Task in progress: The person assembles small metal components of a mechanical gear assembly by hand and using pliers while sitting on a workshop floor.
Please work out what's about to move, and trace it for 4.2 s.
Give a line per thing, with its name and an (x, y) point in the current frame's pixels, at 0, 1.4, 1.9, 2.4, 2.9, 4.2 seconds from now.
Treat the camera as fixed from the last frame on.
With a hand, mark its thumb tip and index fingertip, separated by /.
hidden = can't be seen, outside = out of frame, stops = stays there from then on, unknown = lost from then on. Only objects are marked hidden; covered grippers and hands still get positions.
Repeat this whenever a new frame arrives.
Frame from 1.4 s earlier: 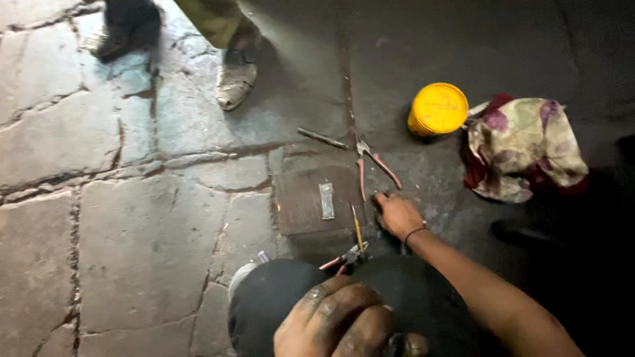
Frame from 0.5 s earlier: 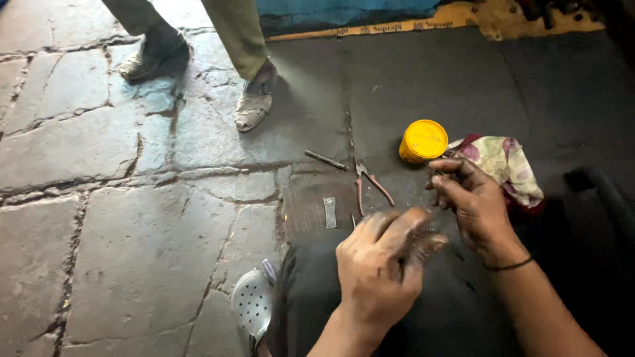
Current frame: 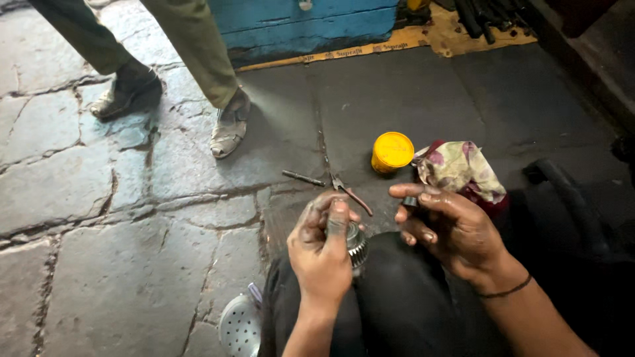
steel starter pinion gear assembly: (351, 248) (368, 236) (370, 254) (367, 237) (377, 241) (353, 251)
small dark steel sleeve: (410, 201) (404, 210) (415, 200) (410, 213) (407, 218) (398, 236)
left hand: (343, 203)/(348, 197) (384, 217)/(382, 206) (386, 229)/(379, 212) (384, 213)/(379, 201) (401, 232)/(390, 218) (379, 222)/(377, 225)
right hand: (426, 193)/(395, 192) (403, 220)/(393, 197) (414, 205)/(415, 189) (410, 218)/(400, 204) (418, 217)/(402, 208) (419, 229)/(398, 219)

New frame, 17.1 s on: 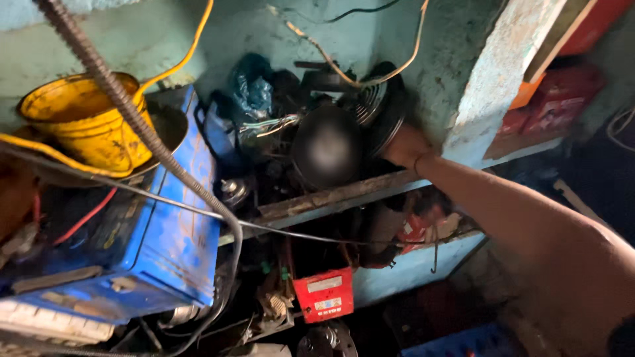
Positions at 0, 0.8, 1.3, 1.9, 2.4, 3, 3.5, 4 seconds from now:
small brass bushing: hidden hidden hidden (534, 176) outside outside outside outside
right hand: (374, 150)/(374, 137) (394, 148)/(401, 135) (390, 149)/(391, 137) (510, 175)/(515, 169) outside outside outside outside

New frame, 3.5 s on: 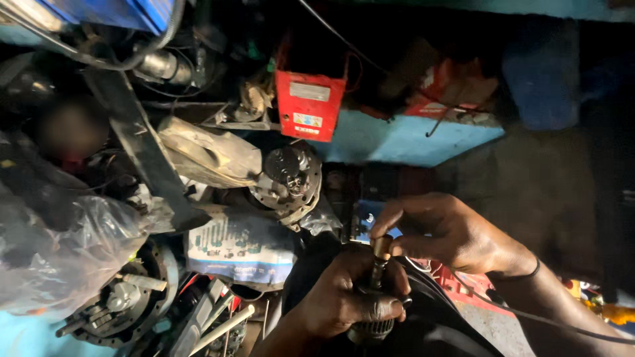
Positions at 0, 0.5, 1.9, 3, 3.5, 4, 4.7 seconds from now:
steel starter pinion gear assembly: (371, 319) (415, 321) (421, 325) outside outside outside outside
small dark steel sleeve: (406, 300) (455, 310) (455, 313) (394, 333) outside outside outside
small brass bushing: (383, 246) (437, 254) (484, 239) hidden hidden hidden hidden
left hand: (395, 308)/(398, 291) (444, 314)/(450, 300) (433, 274)/(447, 298) (345, 303)/(381, 313) outside outside outside
right hand: (393, 248)/(376, 238) (448, 255)/(432, 244) (496, 229)/(469, 224) (357, 222)/(366, 240) outside outside outside

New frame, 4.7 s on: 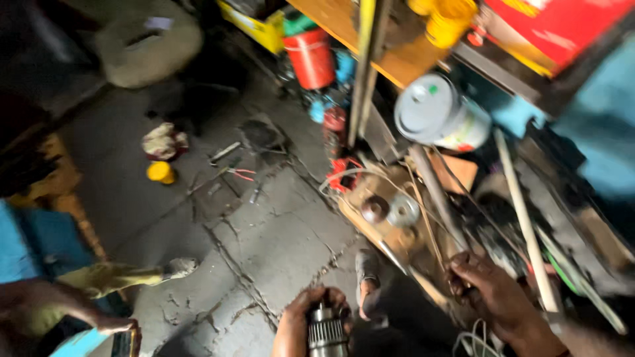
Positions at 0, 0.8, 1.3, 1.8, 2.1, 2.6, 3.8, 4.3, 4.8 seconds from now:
steel starter pinion gear assembly: (326, 334) (284, 289) (187, 192) (135, 139) (134, 122) (116, 67) (39, 118) (51, 112) (131, 149)
small dark steel sleeve: (344, 312) (242, 219) (193, 174) (136, 129) (141, 115) hidden hidden hidden hidden
left hand: (318, 289)/(334, 301) (255, 287)/(276, 275) (168, 177)/(183, 174) (117, 138)/(125, 126) (126, 127)/(129, 110) (91, 84)/(98, 75) (23, 143)/(26, 129) (42, 141)/(40, 128) (124, 168)/(126, 155)
right hand: (458, 264)/(453, 269) (328, 129)/(328, 136) (254, 110)/(247, 111) (165, 50)/(166, 57) (114, 25)/(118, 30) (66, 27)/(73, 32) (2, 89)/outside (35, 119)/(41, 121) (121, 159)/(127, 154)

